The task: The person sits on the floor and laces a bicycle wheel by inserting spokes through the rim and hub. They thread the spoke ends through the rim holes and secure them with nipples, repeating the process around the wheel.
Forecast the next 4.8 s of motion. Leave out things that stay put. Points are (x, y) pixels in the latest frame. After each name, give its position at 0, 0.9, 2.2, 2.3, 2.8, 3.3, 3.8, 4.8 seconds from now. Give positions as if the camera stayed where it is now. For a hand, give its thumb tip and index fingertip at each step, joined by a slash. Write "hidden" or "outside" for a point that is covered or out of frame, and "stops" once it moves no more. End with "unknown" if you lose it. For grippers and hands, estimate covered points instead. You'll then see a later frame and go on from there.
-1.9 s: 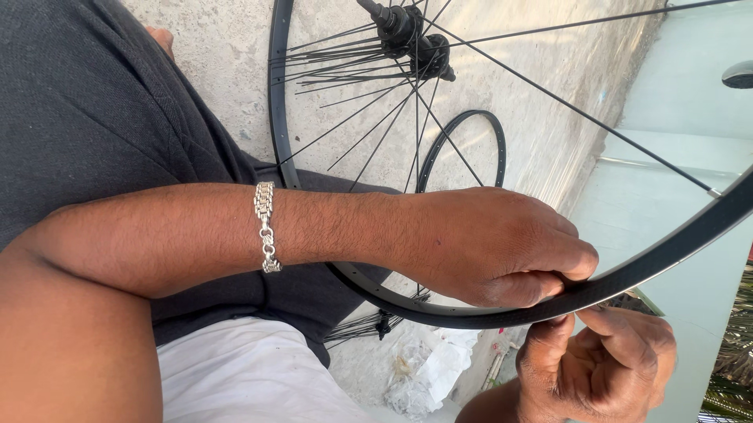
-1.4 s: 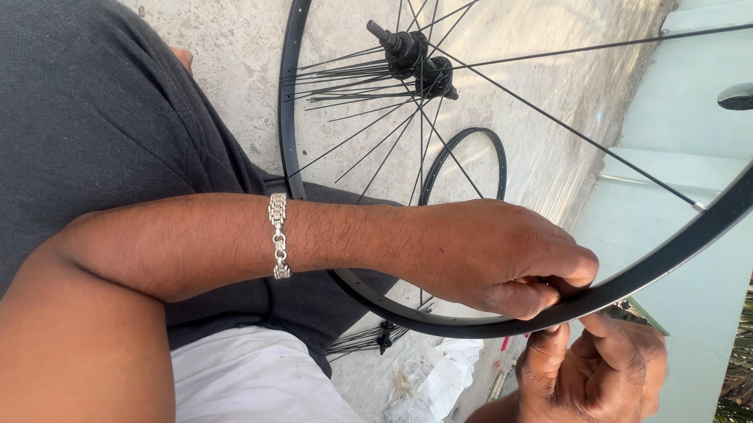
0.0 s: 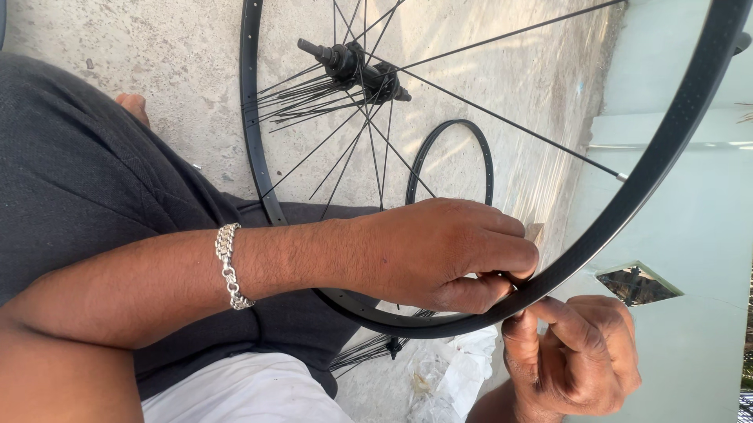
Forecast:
partly laced black bicycle wheel: (362, 74) (361, 87) stops
left hand: (501, 291)/(507, 280) (501, 283)/(481, 269) (498, 283)/(494, 273) (498, 282)/(493, 273) (496, 280)/(495, 273) (496, 284)/(504, 273) (497, 289)/(510, 271) (497, 302)/(513, 283)
right hand: (503, 290)/(546, 294) (512, 294)/(551, 297) (511, 304)/(554, 299) (511, 304)/(554, 302) (510, 304)/(553, 301) (519, 296)/(557, 293) (508, 292)/(553, 290) (507, 295)/(548, 291)

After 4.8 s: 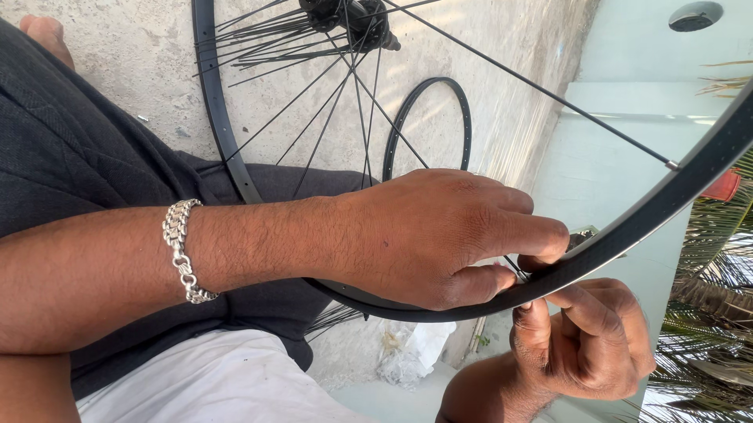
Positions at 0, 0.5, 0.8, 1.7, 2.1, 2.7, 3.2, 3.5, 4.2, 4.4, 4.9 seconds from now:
partly laced black bicycle wheel: (353, 24) (353, 26) (371, 20) (428, 11) outside (426, 68) (459, 70) (465, 75) (466, 79) (467, 78) (477, 60)
small silver spoke nipple: (526, 305) (523, 308) (532, 291) (570, 220) (571, 207) stops
small silver spoke nipple: hidden hidden hidden hidden hidden hidden hidden (449, 275) (433, 257) (435, 258) hidden
left hand: (511, 288)/(531, 268) (508, 288)/(531, 270) (535, 287)/(547, 268) (581, 244)/(576, 219) (517, 237)/(532, 222) (429, 248)/(412, 251) (425, 235)/(418, 245) (421, 227)/(419, 239) (417, 232)/(414, 236) (418, 233)/(408, 243) (421, 234)/(415, 241)
right hand: (515, 276)/(562, 273) (524, 294)/(567, 289) (386, 260)/(385, 253) (486, 282)/(470, 270) (517, 305)/(505, 291) (500, 287)/(479, 275) (485, 264)/(470, 253) (452, 278)/(449, 264) (430, 263)/(442, 264) (427, 263)/(446, 264) (420, 265)/(444, 267)

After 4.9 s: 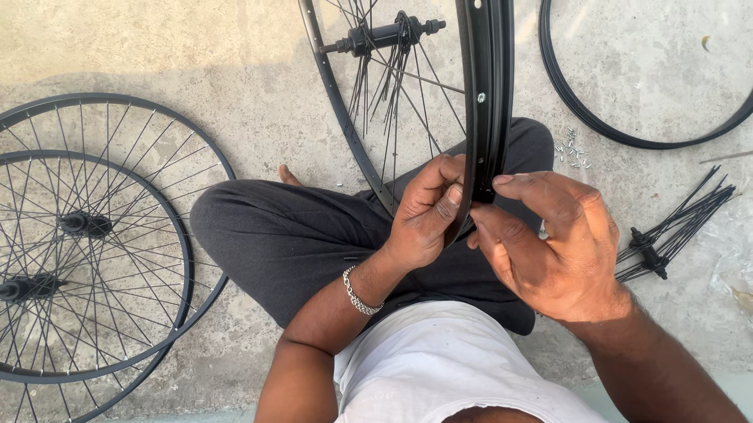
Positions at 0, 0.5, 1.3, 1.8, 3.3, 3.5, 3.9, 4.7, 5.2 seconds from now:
partly laced black bicycle wheel: (391, 38) (388, 40) (383, 45) (384, 45) (393, 45) (395, 42) (399, 44) (383, 49) (387, 66)
left hand: (457, 190)/(470, 195) (458, 191)/(476, 191) (454, 193)/(478, 190) (458, 194)/(480, 191) (460, 205)/(480, 203) (465, 205)/(483, 203) (458, 195)/(488, 192) (466, 185)/(497, 192) (475, 174)/(507, 175)
right hand: (467, 217)/(476, 211) (473, 214)/(486, 207) (469, 218)/(493, 204) (474, 225)/(495, 211) (478, 220)/(507, 203) (477, 227)/(497, 189) (474, 227)/(493, 189) (482, 214)/(504, 172) (493, 197)/(519, 147)

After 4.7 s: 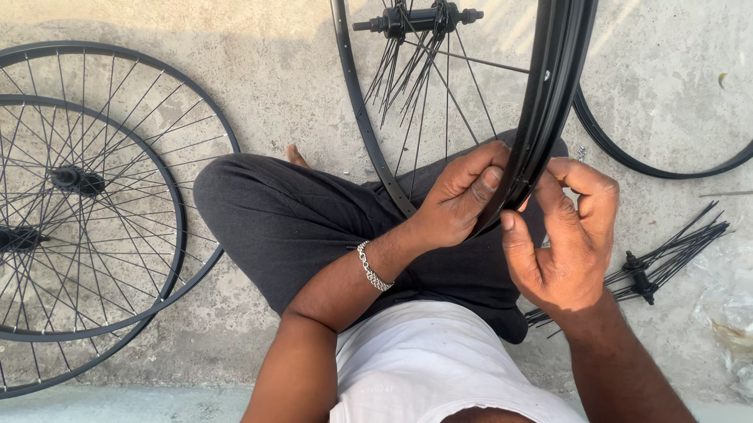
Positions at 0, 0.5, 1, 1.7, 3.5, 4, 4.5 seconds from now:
partly laced black bicycle wheel: (424, 26) (426, 45) (438, 48) (439, 51) (454, 24) (453, 32) (438, 25)
left hand: (492, 178)/(519, 188) (505, 166)/(534, 172) (537, 113)/(575, 141) (485, 102)/(489, 91) outside/(499, 4) unknown
right hand: (502, 210)/(531, 168) (517, 193)/(552, 144) (425, 237)/(455, 203) (498, 184)/(530, 154) (498, 186)/(518, 156) (496, 182)/(512, 150) (490, 189)/(506, 155)

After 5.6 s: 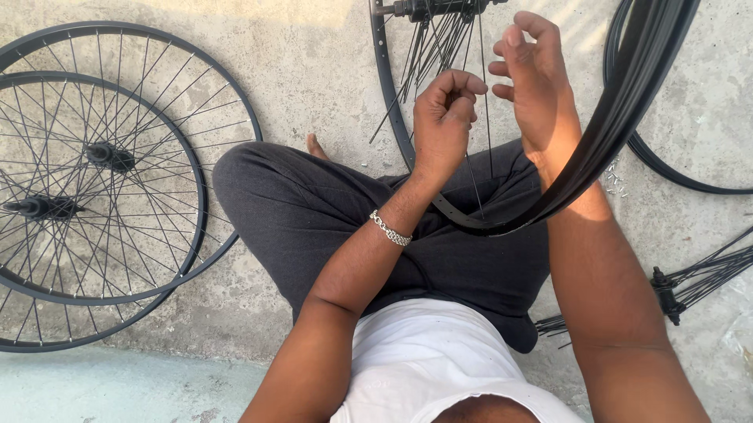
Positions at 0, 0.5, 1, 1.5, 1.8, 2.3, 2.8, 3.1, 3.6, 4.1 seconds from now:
partly laced black bicycle wheel: (453, 14) (463, 9) (470, 10) (464, 11) (462, 11) (460, 16) (448, 16) (401, 15) (395, 16) (399, 3)
left hand: (464, 105)/(480, 92) (453, 126)/(468, 118) (452, 135)/(466, 132) (453, 136)/(466, 134) (454, 138)/(467, 136) (451, 139)/(464, 136) (442, 140)/(455, 137) (432, 142)/(444, 141) (440, 131)/(453, 131) (455, 124)/(469, 128)
right hand: (512, 45)/(522, 23) (461, 29)/outside (480, 27)/(498, 13) (496, 36)/(490, 37) (497, 31)/(499, 38) (507, 30)/(511, 31) (539, 13)/(507, 15) (506, 10)/(476, 6) unknown

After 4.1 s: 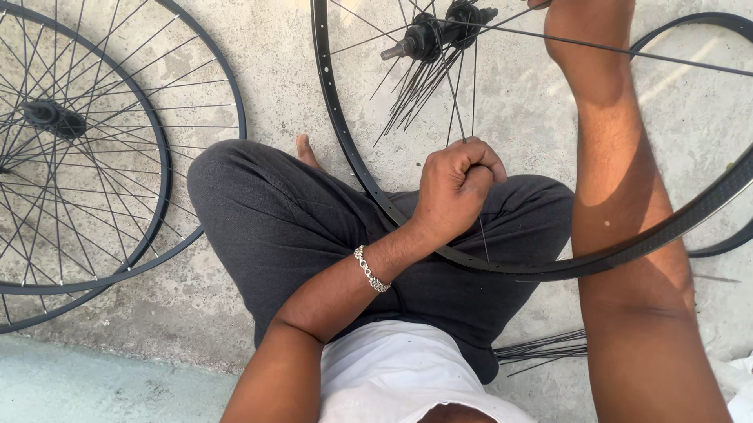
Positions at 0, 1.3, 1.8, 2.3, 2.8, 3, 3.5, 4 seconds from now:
partly laced black bicycle wheel: (445, 33) (472, 41) (452, 67) (442, 57) (462, 65) (472, 75) (478, 63) (478, 58)
left hand: (479, 171)/(494, 179) (497, 179)/(503, 195) (494, 172)/(502, 187) (507, 158)/(522, 164) (519, 161)/(516, 142) (465, 133)/(462, 105) (441, 64)/(448, 47) (444, 72)/(442, 67)
right hand: outside/(534, 2) (679, 165)/(685, 148) (494, 322)/(626, 307) (538, 254)/(596, 220) (535, 244)/(542, 243) (529, 250)/(543, 248) (536, 249)/(548, 243) (543, 245)/(560, 242)

